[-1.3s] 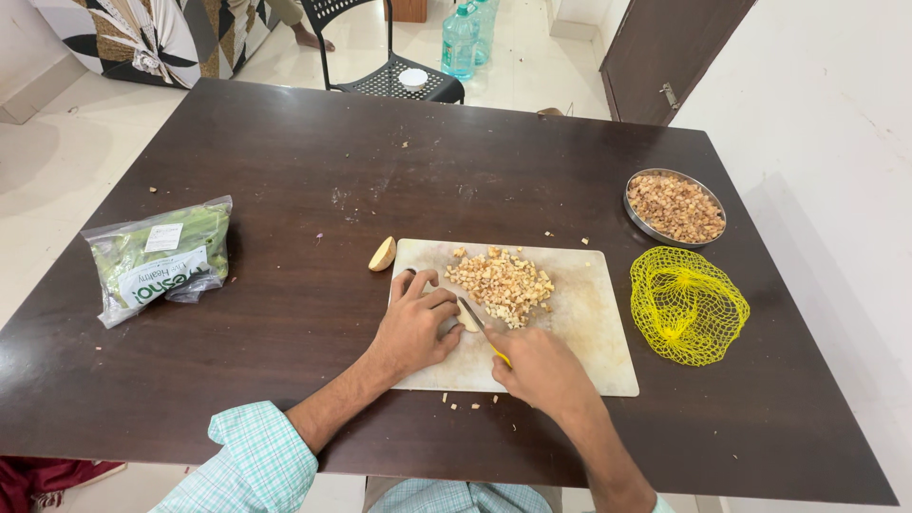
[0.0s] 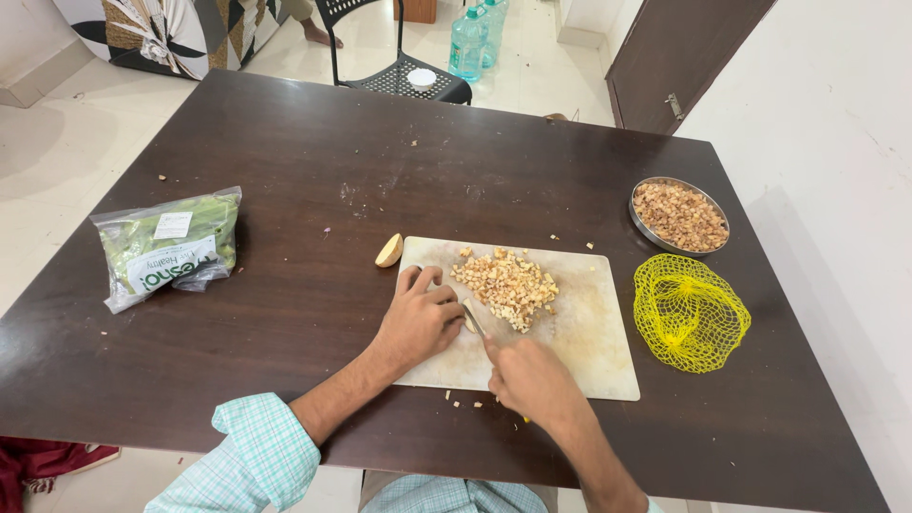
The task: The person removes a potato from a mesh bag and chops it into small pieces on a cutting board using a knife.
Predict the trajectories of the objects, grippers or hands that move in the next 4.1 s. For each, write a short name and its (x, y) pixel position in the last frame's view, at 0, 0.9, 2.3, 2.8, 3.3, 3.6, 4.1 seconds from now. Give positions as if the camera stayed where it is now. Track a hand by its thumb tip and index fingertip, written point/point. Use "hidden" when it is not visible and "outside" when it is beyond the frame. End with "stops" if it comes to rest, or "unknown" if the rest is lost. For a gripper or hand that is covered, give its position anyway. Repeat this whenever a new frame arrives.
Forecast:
yellow-handled knife: (493, 353) (521, 367) (512, 369) (510, 353) (510, 355) (502, 354) (498, 356)
left hand: (460, 322)/(456, 312) (449, 323)/(464, 295) (464, 323)/(460, 317) stops
right hand: (500, 370)/(490, 335) (521, 387)/(521, 348) (511, 380)/(509, 351) (509, 363)/(504, 336) (510, 365)/(504, 338) (501, 365)/(495, 339) (497, 369)/(492, 341)

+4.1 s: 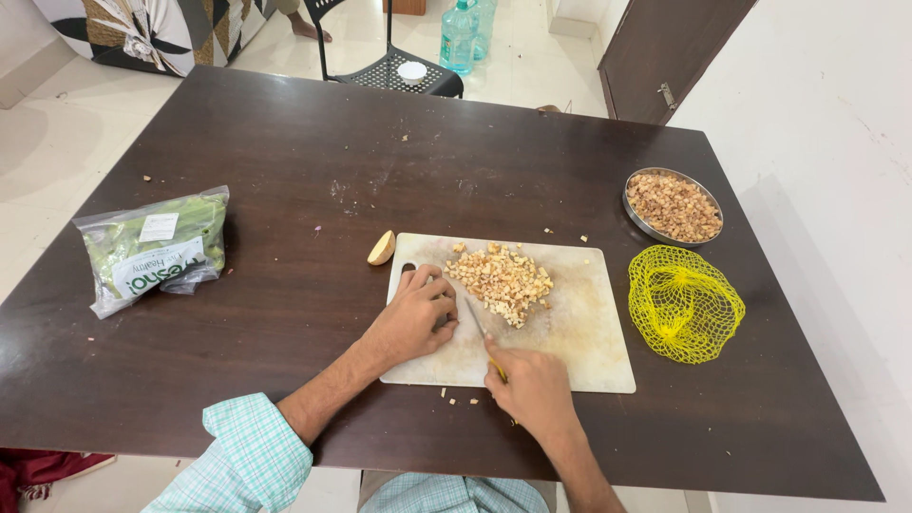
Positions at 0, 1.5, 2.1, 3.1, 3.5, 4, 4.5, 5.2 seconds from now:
yellow-handled knife: (490, 355) (484, 369) (553, 367) (508, 372) (493, 362) (502, 367) (497, 356) (490, 370)
left hand: (450, 326)/(449, 317) (436, 317)/(452, 309) (428, 321)/(447, 295) (458, 318)/(460, 311) (456, 321)/(458, 314) (457, 317)/(463, 309) (457, 324)/(466, 314) (455, 321)/(459, 314)
right hand: (490, 368)/(484, 339) (485, 386)/(481, 367) (564, 383)/(561, 365) (508, 386)/(509, 356) (492, 373)/(492, 348) (499, 383)/(504, 351) (492, 368)/(490, 339) (490, 384)/(486, 355)

